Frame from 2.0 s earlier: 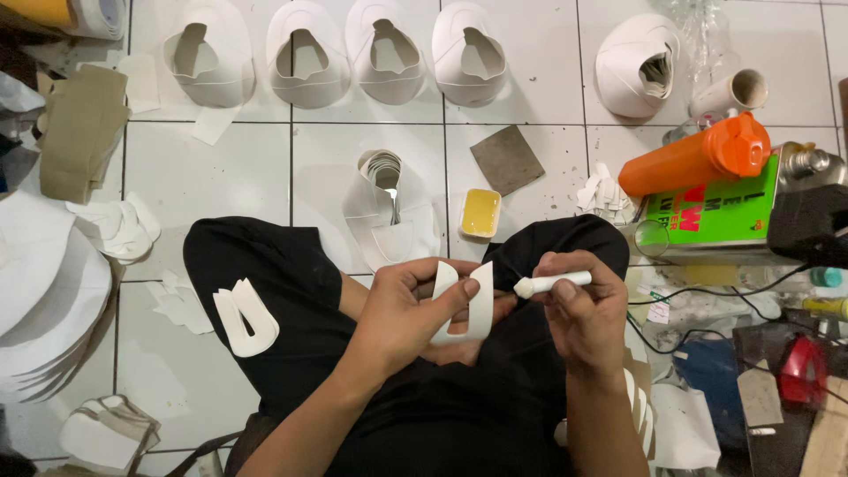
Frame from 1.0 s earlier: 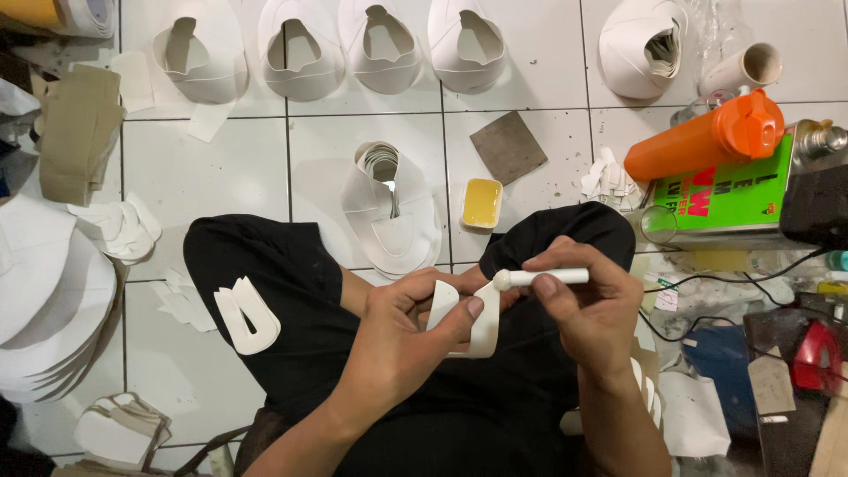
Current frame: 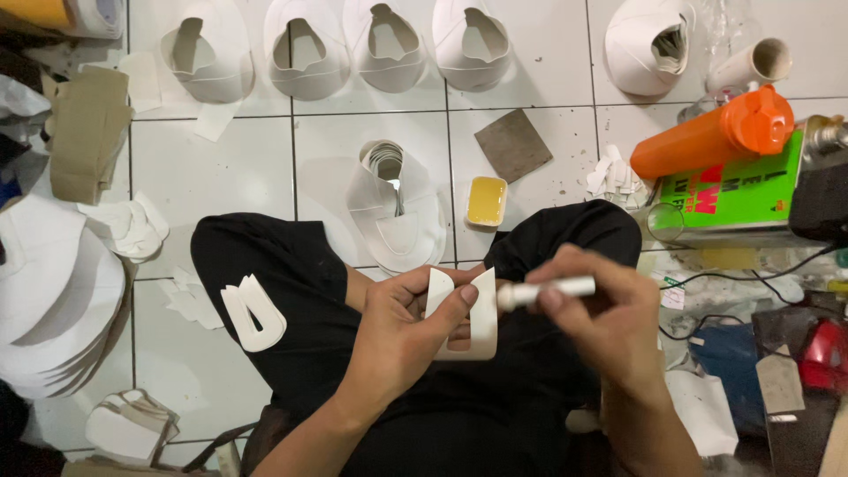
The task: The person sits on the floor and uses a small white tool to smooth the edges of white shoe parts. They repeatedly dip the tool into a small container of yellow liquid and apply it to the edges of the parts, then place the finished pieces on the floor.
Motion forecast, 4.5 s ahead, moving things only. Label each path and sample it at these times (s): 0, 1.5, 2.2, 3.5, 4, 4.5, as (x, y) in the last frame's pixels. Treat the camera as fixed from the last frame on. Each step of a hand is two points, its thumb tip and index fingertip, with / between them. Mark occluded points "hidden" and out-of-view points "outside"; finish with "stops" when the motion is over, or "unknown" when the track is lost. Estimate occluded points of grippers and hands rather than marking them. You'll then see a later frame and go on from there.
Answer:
small white applicator tool: (546, 290) (531, 294) (519, 282) (523, 317) (514, 298) (501, 301)
white U-shaped shoe part: (464, 317) (458, 312) (460, 319) (444, 309) (440, 292) (430, 284)
left hand: (472, 289)/(481, 275) (474, 304)/(469, 298) (470, 308)/(468, 316) (461, 317)/(483, 286) (455, 297)/(459, 285) (451, 295)/(453, 270)
right hand: (540, 291)/(534, 282) (531, 299)/(521, 282) (514, 285)/(503, 270) (520, 325)/(508, 306) (512, 302)/(504, 284) (503, 305)/(494, 288)

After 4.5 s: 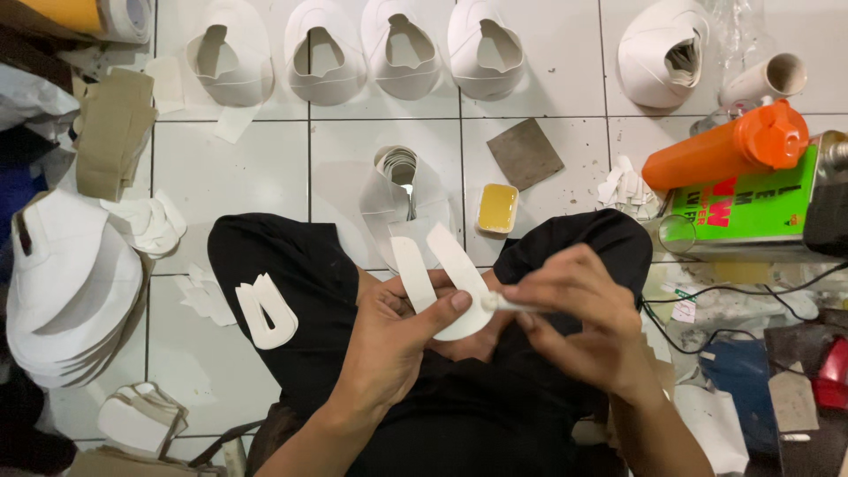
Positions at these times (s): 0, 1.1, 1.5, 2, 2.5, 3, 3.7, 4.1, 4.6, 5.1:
small white applicator tool: (514, 305) (492, 306) (504, 300) (548, 342) (513, 333) (522, 349) (480, 307) (475, 349) (531, 244) (502, 204)
white U-shaped shoe part: (444, 286) (439, 271) (437, 274) (426, 259) (443, 270) (465, 308) (427, 272) (441, 283) (406, 272) (408, 275)
left hand: (465, 298)/(467, 274) (458, 299)/(452, 247) (457, 301)/(464, 250) (439, 281)/(437, 236) (458, 313)/(448, 242) (407, 304)/(466, 295) (432, 275)/(433, 262) (440, 292)/(447, 273) (420, 288)/(409, 266) (424, 299)/(416, 268)
right hand: (516, 309)/(507, 292) (500, 320)/(496, 302) (508, 306)/(505, 291) (553, 354)/(534, 328) (519, 346)/(499, 319) (522, 356)/(502, 353) (482, 315)/(459, 311) (474, 358)/(453, 356) (528, 249)/(518, 243) (499, 209)/(502, 201)

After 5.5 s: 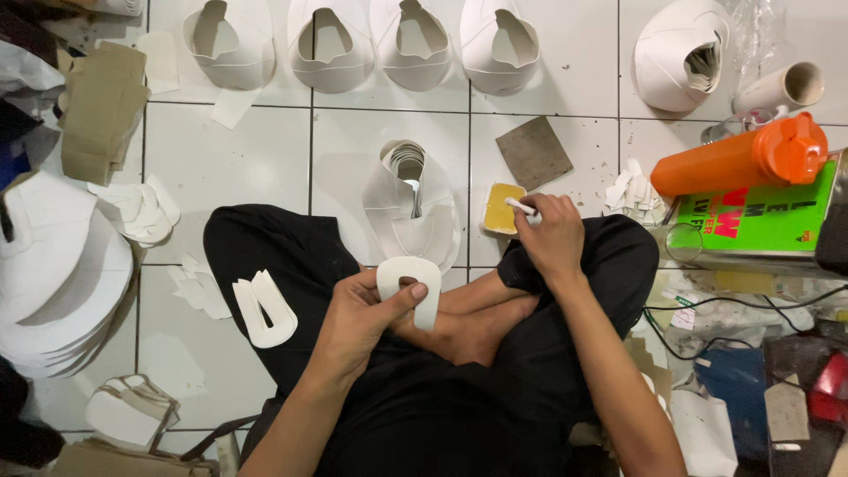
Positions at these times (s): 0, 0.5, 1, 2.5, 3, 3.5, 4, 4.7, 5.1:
small white applicator tool: (521, 207) (511, 235) (529, 302) (516, 338) (505, 332) (499, 376) (503, 301) (485, 313) (481, 345)
white U-shaped shoe part: (409, 288) (414, 292) (445, 334) (448, 339) (443, 322) (441, 301) (439, 319) (437, 312) (426, 300)
left hand: (429, 285)/(421, 281) (437, 289)/(427, 280) (467, 323)/(458, 310) (460, 324)/(462, 318) (451, 303)/(449, 286) (458, 306)/(454, 283) (459, 333)/(459, 307) (453, 321)/(452, 297) (442, 305)/(442, 281)
right hand: (517, 210)/(523, 204) (504, 235)/(514, 237) (524, 310)/(521, 288) (519, 345)/(510, 328) (511, 335)/(507, 322) (496, 382)/(482, 371) (504, 306)/(495, 293) (495, 320)/(489, 306) (498, 359)/(486, 345)

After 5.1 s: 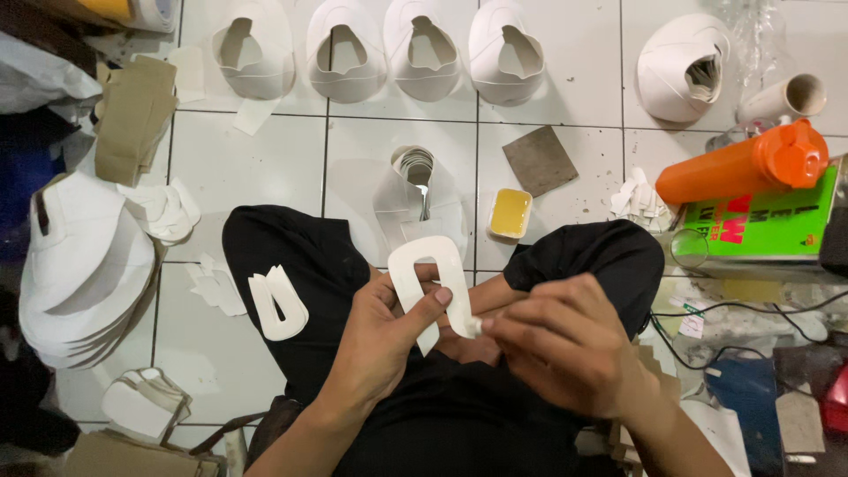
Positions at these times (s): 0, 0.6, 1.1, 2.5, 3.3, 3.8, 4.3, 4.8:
small white applicator tool: (482, 326) (489, 319) (475, 358) (578, 235) (523, 211) (522, 205) (511, 242) (515, 229)
white U-shaped shoe part: (431, 288) (430, 283) (428, 280) (253, 136) stops
left hand: (445, 292)/(446, 271) (445, 287)/(441, 266) (444, 286)/(440, 264) (256, 142)/(255, 130) (240, 142)/(236, 144) (276, 286)/(238, 275) (277, 301)/(251, 296) (265, 308)/(252, 312)
right hand: (498, 340)/(487, 325) (510, 333)/(497, 321) (503, 370)/(483, 358) (578, 236)/(577, 226) (519, 217)/(524, 207) (518, 208)/(523, 202) (504, 242)/(518, 244) (512, 225)/(523, 243)

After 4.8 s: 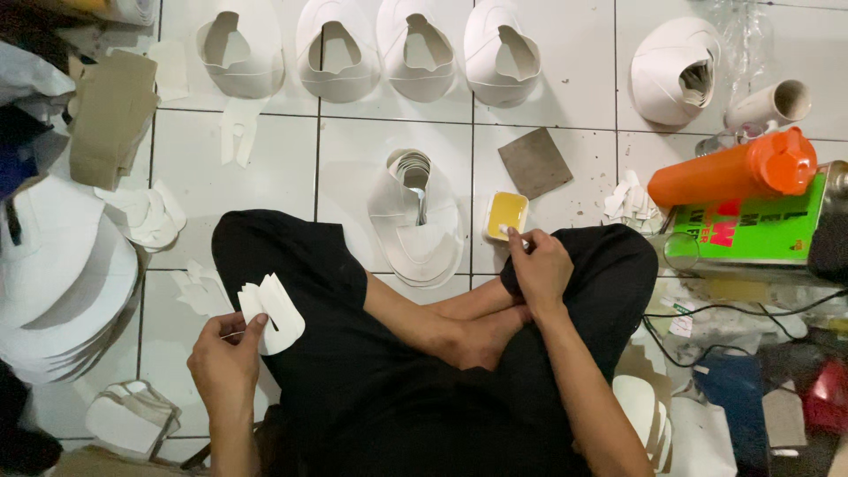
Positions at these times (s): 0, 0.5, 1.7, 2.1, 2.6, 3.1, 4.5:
small white applicator tool: (514, 235) (537, 227) (534, 320) (531, 318) (540, 325) (533, 315) (555, 351)
white U-shaped shoe part: (272, 317) (244, 325) (466, 355) (469, 355) (469, 357) (472, 357) (464, 339)
left hand: (261, 317)/(246, 321) (204, 324)/(229, 313) (482, 339)/(484, 326) (480, 334)/(473, 348) (480, 339)/(475, 346) (483, 331)/(480, 343) (467, 301)/(471, 296)
right hand: (511, 231)/(522, 249) (556, 222)/(541, 240) (531, 327)/(524, 310) (527, 322)/(523, 306) (536, 331)/(528, 313) (528, 318)/(523, 305) (549, 359)/(539, 340)

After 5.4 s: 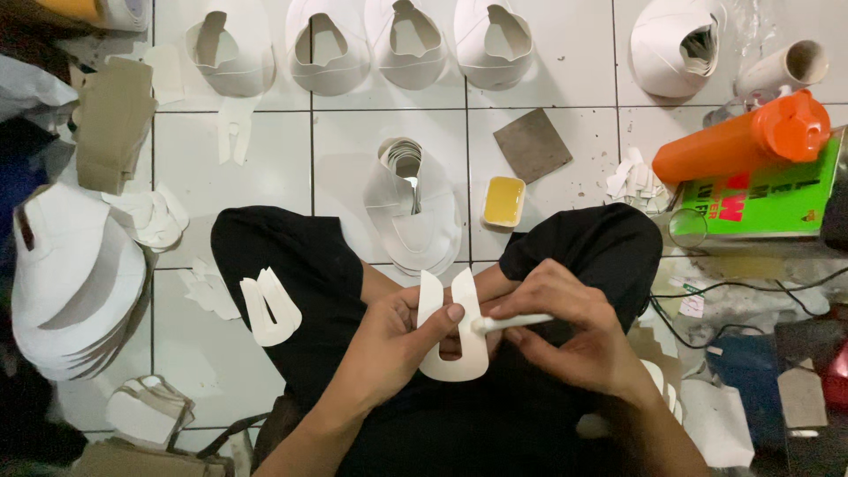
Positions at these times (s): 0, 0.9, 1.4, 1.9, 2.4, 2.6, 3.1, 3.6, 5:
small white applicator tool: (511, 322) (520, 327) (510, 323) (513, 325) (505, 308) (504, 312) (498, 291) (494, 299) (519, 322)
white U-shaped shoe part: (452, 329) (449, 317) (443, 319) (443, 316) (440, 300) (430, 293) (435, 295) (429, 294) (428, 289)
left hand: (461, 308)/(464, 317) (463, 331)/(462, 296) (461, 342)/(466, 313) (460, 336)/(459, 304) (460, 320)/(455, 294) (452, 304)/(445, 284) (462, 317)/(462, 274) (455, 312)/(452, 277) (455, 306)/(454, 269)
right hand: (502, 329)/(491, 316) (509, 334)/(501, 321) (512, 328)/(500, 316) (509, 332)/(498, 316) (509, 312)/(497, 301) (513, 313)/(503, 307) (513, 298)/(508, 290) (510, 311)/(501, 299) (511, 321)/(503, 309)

